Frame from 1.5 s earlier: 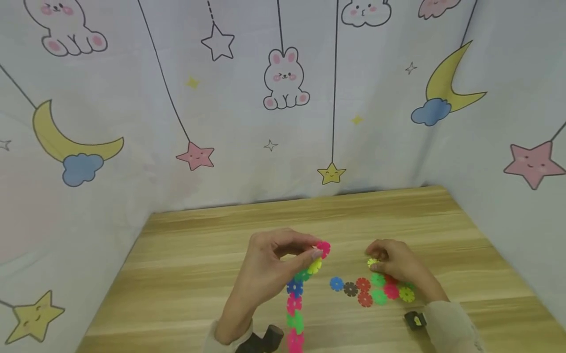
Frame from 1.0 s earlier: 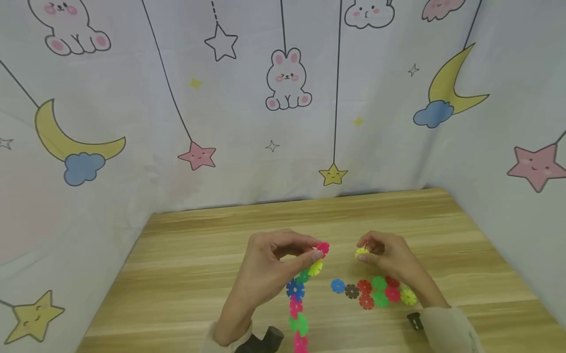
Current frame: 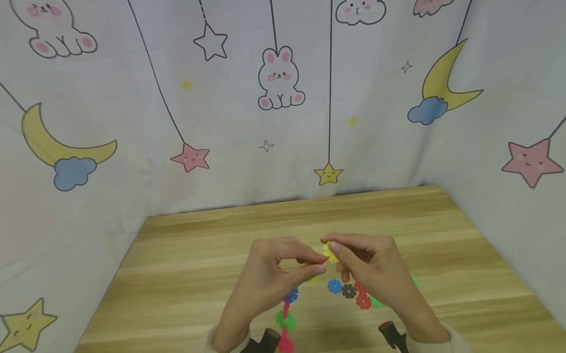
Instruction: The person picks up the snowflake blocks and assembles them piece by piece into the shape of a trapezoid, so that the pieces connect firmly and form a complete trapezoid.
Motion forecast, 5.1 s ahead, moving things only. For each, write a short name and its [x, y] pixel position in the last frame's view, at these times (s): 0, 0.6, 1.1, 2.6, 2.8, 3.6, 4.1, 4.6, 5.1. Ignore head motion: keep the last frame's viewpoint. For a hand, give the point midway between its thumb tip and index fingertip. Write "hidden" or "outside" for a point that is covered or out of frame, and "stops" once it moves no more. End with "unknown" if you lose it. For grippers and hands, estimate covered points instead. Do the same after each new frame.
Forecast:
multicolored snowflake block chain: [292, 295] [289, 292] [297, 305] [290, 295] [289, 294] [287, 296] [286, 289] [279, 297] [278, 294]
yellow snowflake block: [330, 252] [324, 250] [326, 252] [319, 250] [317, 251] [318, 254] [314, 249] [306, 251] [301, 245]
red snowflake block: hidden hidden hidden [361, 259] [345, 252] [330, 253] [326, 247] [324, 250] [317, 242]
left hand: [319, 264] [316, 260] [317, 250] [311, 244] [310, 245] [314, 247] [310, 242] [314, 242] [309, 235]
right hand: [322, 244] [315, 241] [320, 239] [352, 260] [338, 251] [324, 248] [325, 248] [329, 243] [323, 279]

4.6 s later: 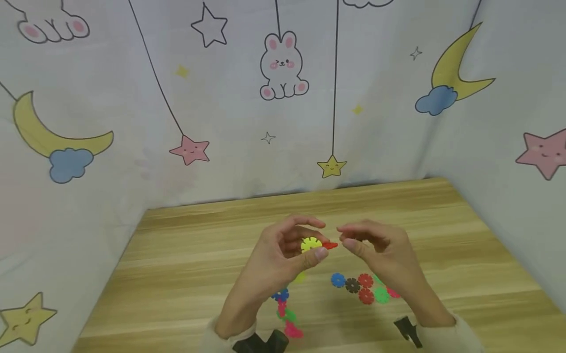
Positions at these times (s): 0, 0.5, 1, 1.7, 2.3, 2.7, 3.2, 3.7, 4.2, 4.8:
multicolored snowflake block chain: [283, 293] [282, 290] [280, 290] [283, 290] [274, 292] [280, 291] [293, 286] [295, 298] stops
yellow snowflake block: [310, 246] [305, 240] [304, 240] [305, 245] [299, 245] [297, 243] [291, 251] [298, 270] stops
red snowflake block: [329, 245] [322, 237] [321, 236] [323, 247] [317, 246] [314, 244] [311, 251] [308, 258] stops
blue snowflake block: [338, 280] [338, 280] [334, 270] [343, 238] [333, 242] [329, 240] [324, 246] [321, 247] stops
brown snowflake block: [352, 285] [352, 285] [352, 285] [352, 285] [352, 285] [352, 285] [352, 285] [352, 285] [351, 282] [338, 268]
right hand: [333, 238] [326, 274] [324, 268] [335, 236] [326, 240] [322, 238] [323, 232] [336, 242] [338, 276] [329, 268]

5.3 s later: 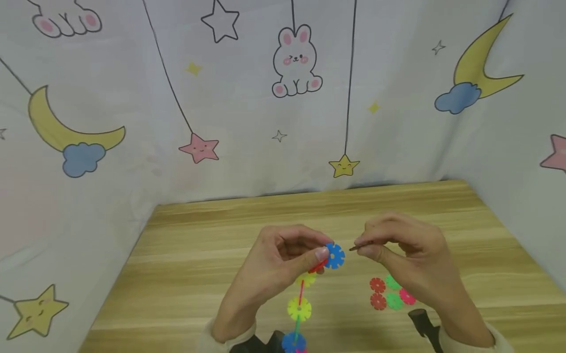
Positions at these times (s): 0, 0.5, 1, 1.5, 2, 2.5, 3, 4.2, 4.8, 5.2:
multicolored snowflake block chain: [300, 309] [302, 314] [295, 312] [311, 289] [295, 298] [283, 289] [284, 282] [273, 294] stops
yellow snowflake block: [306, 278] [309, 282] [305, 281] [308, 261] [301, 257] [290, 256] [286, 250] stops
red snowflake block: [318, 266] [322, 270] [318, 270] [321, 260] [311, 258] [304, 253] [297, 248] stops
blue snowflake block: [333, 256] [337, 261] [333, 262] [332, 256] [326, 252] [316, 248] [311, 242] stops
brown snowflake block: [356, 247] [350, 252] [346, 257] [347, 252] [343, 253] [332, 246] [328, 241] [327, 247] stops
brown snowflake block: hidden hidden hidden hidden hidden hidden [415, 269] [346, 239] [346, 240] [340, 240]
left hand: [323, 249] [326, 255] [323, 255] [323, 251] [333, 249] [323, 241] [317, 238] [318, 243] stops
right hand: [353, 251] [346, 253] [341, 254] [348, 252] [349, 256] [381, 243] [399, 259] [345, 236] [344, 236] [337, 237]

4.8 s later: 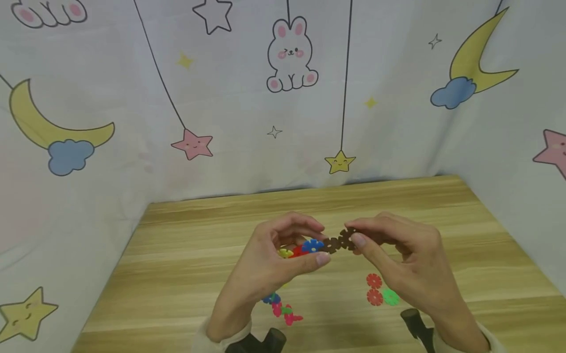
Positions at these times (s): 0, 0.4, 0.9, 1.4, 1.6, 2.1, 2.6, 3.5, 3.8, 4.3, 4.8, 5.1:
multicolored snowflake block chain: [274, 296] [271, 298] [277, 300] [299, 305] [309, 323] [316, 317] [329, 318] [339, 322] [346, 330] [321, 308] stops
yellow snowflake block: [285, 253] [284, 253] [289, 269] [294, 286] [296, 292] [298, 286] [307, 290] [318, 299] [323, 304] [306, 285] [304, 281] [303, 280]
red snowflake block: [298, 251] [296, 251] [298, 257] [305, 278] [301, 276] [300, 270] [307, 274] [320, 283] [324, 286] [311, 273] [307, 271] [306, 270]
blue snowflake block: [313, 246] [310, 246] [309, 253] [315, 265] [306, 260] [303, 253] [307, 256] [317, 264] [320, 265] [316, 258] [313, 257] [311, 256]
brown snowflake block: [331, 245] [327, 246] [327, 246] [321, 255] [312, 241] [303, 235] [305, 238] [316, 248] [318, 249] hidden hidden hidden
brown snowflake block: [348, 238] [341, 239] [338, 240] [332, 238] [314, 226] [304, 219] [304, 222] [311, 229] [314, 231] [318, 224] [313, 221] [310, 220]
green snowflake block: [390, 278] [390, 278] [390, 278] [390, 278] [390, 278] [389, 276] [358, 249] [327, 238] [326, 239] [326, 237] [321, 232] [319, 231]
left hand: [319, 241] [320, 241] [326, 244] [323, 237] [311, 219] [303, 214] [300, 218] [306, 225] [308, 228] [317, 225] [317, 225] [313, 223]
right hand: [345, 234] [338, 235] [337, 234] [355, 232] [372, 249] [373, 274] [349, 253] [325, 249] [324, 248] [323, 246] [349, 250] [361, 268]

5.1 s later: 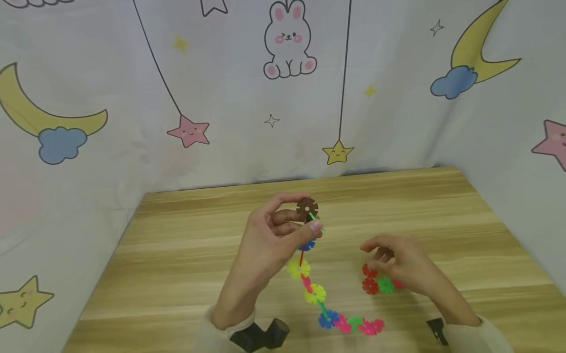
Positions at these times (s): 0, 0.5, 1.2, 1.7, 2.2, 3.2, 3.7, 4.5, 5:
multicolored snowflake block chain: [315, 293] [313, 293] [318, 295] [305, 297] [304, 298] [309, 287] [302, 285] [300, 291] [305, 295]
yellow snowflake block: [299, 268] [297, 268] [298, 269] [291, 269] [294, 269] [295, 265] [286, 261] [285, 266] [287, 270]
red snowflake block: [302, 258] [299, 257] [299, 256] [294, 257] [297, 259] hidden hidden [286, 256] [289, 258]
blue snowflake block: [307, 244] [304, 243] [302, 240] [301, 243] [306, 246] [295, 232] [285, 227] [285, 231] [286, 233]
brown snowflake block: hidden hidden hidden hidden [305, 221] [298, 217] [287, 214] [287, 217] [288, 219]
brown snowflake block: [307, 209] [304, 208] [299, 205] [301, 205] [303, 209] [298, 202] [287, 199] [287, 202] [287, 204]
green snowflake block: [315, 220] [311, 217] [306, 215] [309, 218] [313, 219] [308, 213] [297, 211] [297, 214] [299, 216]
red snowflake block: [370, 271] [370, 270] [342, 245] [327, 231] [330, 228] [322, 224] [311, 221] [311, 225] [313, 226]
red snowflake block: [371, 286] [371, 286] [371, 286] [371, 286] [371, 286] [371, 286] [371, 286] [353, 266] [342, 242]
left hand: [309, 212] [306, 210] [302, 205] [306, 208] [309, 211] [310, 210] [298, 206] stops
right hand: [356, 257] [359, 271] [336, 242] [324, 226] [323, 226] [331, 221] [364, 272] [344, 268] [333, 245]

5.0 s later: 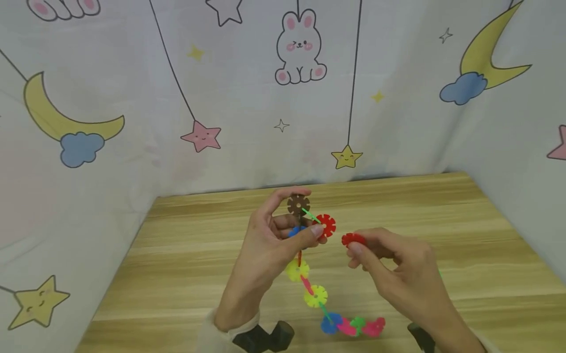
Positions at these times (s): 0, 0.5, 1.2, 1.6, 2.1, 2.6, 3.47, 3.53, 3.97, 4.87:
multicolored snowflake block chain: [316, 295] [317, 298] [330, 285] [319, 290] [312, 287] [308, 274] [312, 281] [313, 282] [322, 286] [314, 267]
yellow snowflake block: [298, 270] [298, 273] [311, 272] [301, 278] [292, 275] [287, 265] [288, 269] [289, 271] [297, 275] [288, 238]
red snowflake block: [300, 258] [301, 259] [315, 262] [303, 270] [294, 265] [288, 260] hidden hidden hidden hidden
blue snowflake block: [297, 233] [297, 233] [308, 238] [301, 241] [292, 237] [283, 234] [287, 241] [289, 242] [294, 242] [294, 205]
brown snowflake block: [299, 220] [299, 219] [305, 226] [295, 232] [284, 230] hidden hidden hidden hidden [295, 192]
brown snowflake block: [298, 205] [298, 204] [304, 211] [291, 218] [281, 219] [272, 216] [271, 223] [273, 224] [278, 223] [297, 178]
green snowflake block: [310, 216] [311, 214] [318, 219] [305, 225] [295, 225] [287, 222] [288, 228] [289, 229] [294, 229] [305, 191]
red snowflake block: [325, 226] [325, 225] [334, 225] [321, 230] [311, 228] [303, 223] [306, 231] [307, 232] [311, 232] [317, 202]
red snowflake block: [354, 240] [343, 232] [353, 231] [341, 238] [330, 235] [321, 230] [323, 239] [324, 240] [328, 239] [326, 215]
green snowflake block: hidden hidden hidden hidden [397, 287] [377, 267] [337, 247] [338, 246] [340, 244] [338, 227]
left hand: [310, 211] [311, 210] [327, 214] [325, 215] [305, 203] [297, 199] [301, 207] [302, 207] [314, 210] [328, 224]
right hand: [342, 247] [331, 239] [340, 238] [348, 242] [386, 282] [369, 268] [333, 242] [332, 243] [331, 238] [336, 220]

